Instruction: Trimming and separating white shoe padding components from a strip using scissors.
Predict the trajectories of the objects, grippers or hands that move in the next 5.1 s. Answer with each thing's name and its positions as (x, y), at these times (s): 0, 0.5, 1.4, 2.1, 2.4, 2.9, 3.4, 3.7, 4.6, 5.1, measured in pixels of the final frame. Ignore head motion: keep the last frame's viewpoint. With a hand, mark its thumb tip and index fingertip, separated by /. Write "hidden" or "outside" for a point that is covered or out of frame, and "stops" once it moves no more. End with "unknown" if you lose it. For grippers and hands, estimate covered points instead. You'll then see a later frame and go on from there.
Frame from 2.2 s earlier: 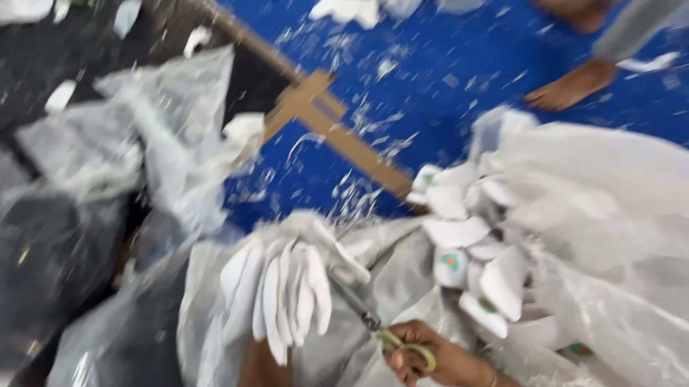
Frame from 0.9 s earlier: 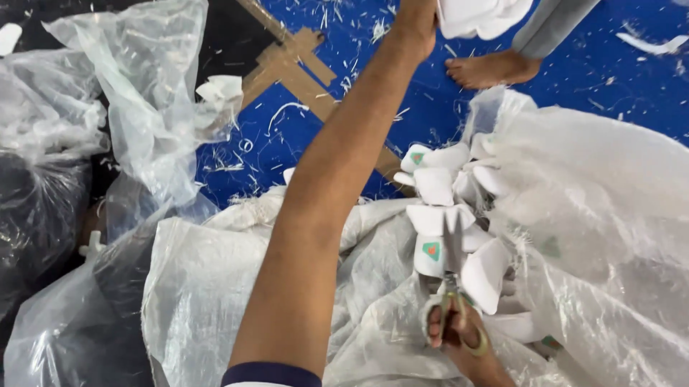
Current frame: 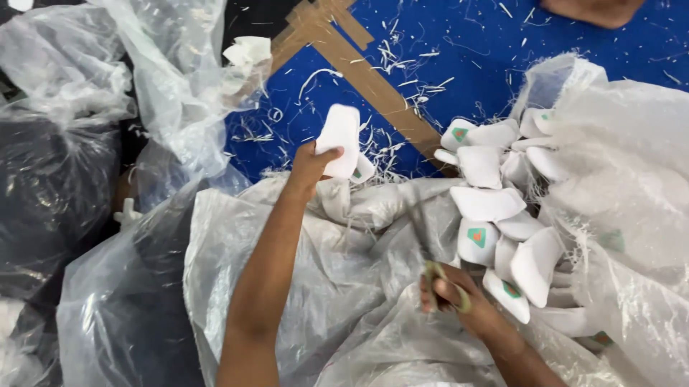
scissors with olive handles: (430, 263) (382, 234) (412, 247) (483, 282) (612, 301) (629, 293) (559, 354) (544, 344) (635, 366) outside
white shoe pad with logo: (362, 168) (376, 155) (352, 192) (358, 99) stops
white shoe pad: (340, 141) (333, 173) (359, 144) (378, 143) stops
large white woven sack: (630, 204) (630, 204) (630, 204) (630, 204) (630, 204) outside outside outside outside outside
string of linked white shoe pads: hidden hidden hidden hidden hidden hidden hidden hidden (517, 181) (512, 153)
left hand: (343, 157)/(339, 146) (333, 187)/(339, 170) (354, 201)/(354, 180) (517, 291)/(545, 252) (481, 260)/(498, 247) (482, 191)/(479, 170) (499, 295)/(509, 258) (539, 281)/(511, 260) (411, 88)/(402, 53) (556, 214)/(579, 206)
right hand: (442, 282)/(425, 286) (392, 260)/(381, 266) (426, 280)/(413, 280) (487, 343)/(455, 311) (596, 350)/(562, 326) (592, 314)/(600, 293) (526, 347)/(568, 331) (549, 354)/(562, 349) unknown

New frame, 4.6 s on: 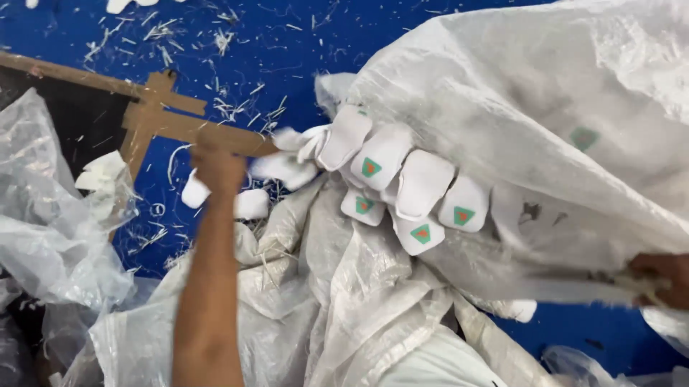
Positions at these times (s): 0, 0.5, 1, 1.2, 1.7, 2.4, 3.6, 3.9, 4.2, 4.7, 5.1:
scissors with olive handles: (534, 254) (576, 237) (435, 251) (417, 245) (414, 243) (417, 218) (365, 190) (367, 201) (361, 184) (337, 211) (357, 197)
large white woven sack: (505, 159) (483, 152) stops
string of linked white shoe pads: (382, 161) (364, 143) (344, 173) (346, 172) (340, 178) (347, 179) (234, 184) (190, 215) (171, 226) (154, 242) (68, 299)
left hand: (248, 148)/(219, 129) (414, 173)/(423, 156) (323, 174)/(321, 165) (325, 176)/(324, 161) (317, 187)/(317, 169) (326, 190)/(326, 172) (189, 216)/(172, 210) (133, 246)/(109, 250) (109, 265)/(77, 268) (93, 283)/(60, 293) outside

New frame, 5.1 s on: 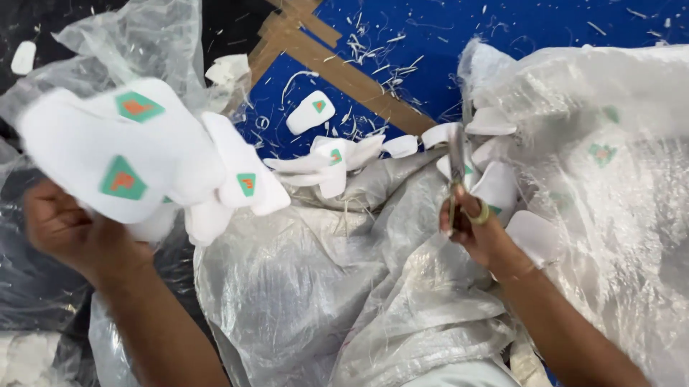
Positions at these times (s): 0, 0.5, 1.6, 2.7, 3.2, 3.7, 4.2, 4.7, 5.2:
scissors with olive handles: (456, 181) (411, 208) (448, 195) (372, 194) (365, 194) (358, 155) (350, 177) (353, 168) (349, 162)
string of linked white shoe pads: (178, 159) (263, 158) (291, 184) (313, 154) (310, 158) (307, 138) (297, 136) (310, 135) (306, 138)
left hand: (113, 173)/(85, 177) (209, 170)/(196, 156) (264, 184)/(264, 167) (291, 168)/(283, 151) (248, 157)/(278, 130) (276, 155)/(279, 150) (270, 156)/(264, 146) (283, 168)/(289, 135) (261, 155)/(276, 146)
right hand: (460, 190)/(447, 214) (428, 219)/(409, 242) (449, 223)/(443, 232) (376, 230)/(397, 193) (379, 224)/(393, 204) (361, 195)/(387, 182) (358, 213)/(376, 176) (362, 201)/(379, 181) (354, 202)/(377, 173)

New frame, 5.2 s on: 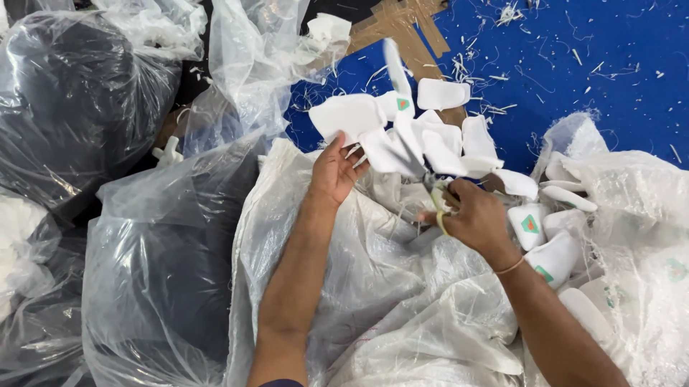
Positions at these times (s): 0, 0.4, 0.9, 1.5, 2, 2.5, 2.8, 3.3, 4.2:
scissors with olive handles: (431, 181) (416, 186) (439, 212) (410, 214) (440, 232) (424, 234) (421, 218) (418, 220) (448, 235)
string of linked white shoe pads: (388, 140) (397, 147) (383, 152) (398, 166) (408, 184) (390, 177) (390, 182) (381, 181) (415, 167)
left hand: (341, 135)/(353, 133) (382, 171)/(369, 139) (349, 156)/(347, 142) (368, 175)/(369, 159) (395, 191)/(395, 186) (380, 187)/(376, 174) (370, 196)/(370, 181) (375, 194)/(372, 181) (410, 178)/(407, 158)
right hand: (419, 217)/(450, 201) (427, 210)/(443, 201) (453, 234)/(435, 247) (415, 226)/(405, 247) (448, 242)/(429, 262) (438, 236)/(413, 263) (424, 226)/(409, 248) (419, 230)/(411, 250) (456, 245)/(433, 266)

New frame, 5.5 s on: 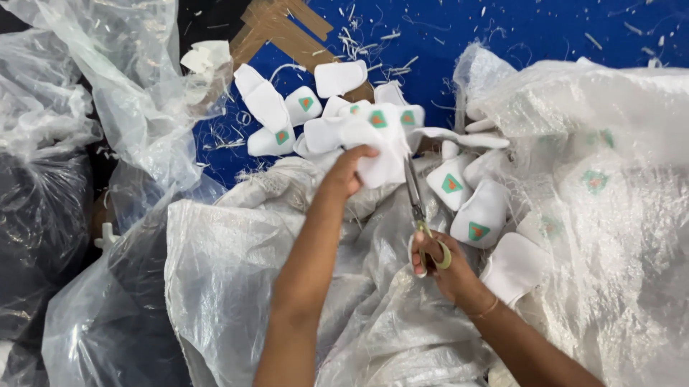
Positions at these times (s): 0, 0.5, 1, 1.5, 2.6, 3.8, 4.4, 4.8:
scissors with olive handles: (419, 215) (458, 218) (445, 232) (425, 192) (425, 214) (433, 232) (344, 222) (347, 218)
string of linked white shoe pads: (375, 142) (427, 127) (370, 112) (353, 157) (287, 92) (347, 122) (242, 218) (247, 212)
left hand: (374, 155)/(376, 146) (429, 136)/(425, 132) (370, 134)/(368, 117) (359, 183)/(348, 156) (304, 117)/(280, 110) (352, 134)/(347, 123) (269, 176)/(272, 158) (303, 195)/(296, 160)
right hand: (420, 236)/(417, 251) (466, 233)/(450, 251) (452, 238)/(437, 260) (430, 212)/(420, 228) (427, 232)/(421, 249) (438, 249)/(427, 264) (366, 236)/(341, 258) (374, 241)/(353, 256)

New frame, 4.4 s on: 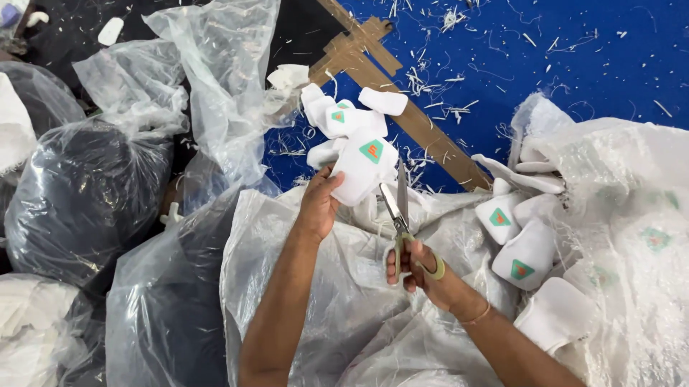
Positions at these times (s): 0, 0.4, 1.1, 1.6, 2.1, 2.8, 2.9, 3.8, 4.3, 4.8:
scissors with olive handles: (401, 226) (406, 219) (423, 219) (354, 215) (400, 202) (372, 218) (368, 212) (499, 282) (523, 304) (472, 303)
string of linked white shoe pads: (358, 159) (352, 167) (329, 136) (342, 113) (300, 111) (323, 169) (327, 177) (456, 111) stops
string of linked white shoe pads: (506, 212) (506, 212) (506, 212) (506, 212) (506, 212) (506, 212) (506, 212) (516, 216) (441, 174) (442, 173)
left hand: (340, 175)/(344, 162) (366, 197)/(365, 167) (333, 145)/(334, 139) (287, 146)/(302, 122) (285, 132)/(301, 113) (308, 158)/(336, 159) (309, 163)/(333, 159) (505, 217)/(504, 207) (369, 158)/(370, 131) (377, 153)/(370, 126)
right hand: (421, 240)/(392, 260) (430, 241)/(405, 257) (430, 243)/(419, 255) (395, 211)/(355, 255) (422, 218)/(390, 234) (412, 238)/(374, 260) (396, 232)/(373, 252) (496, 315)/(485, 323) (535, 345)/(505, 342) (512, 314)/(456, 339)

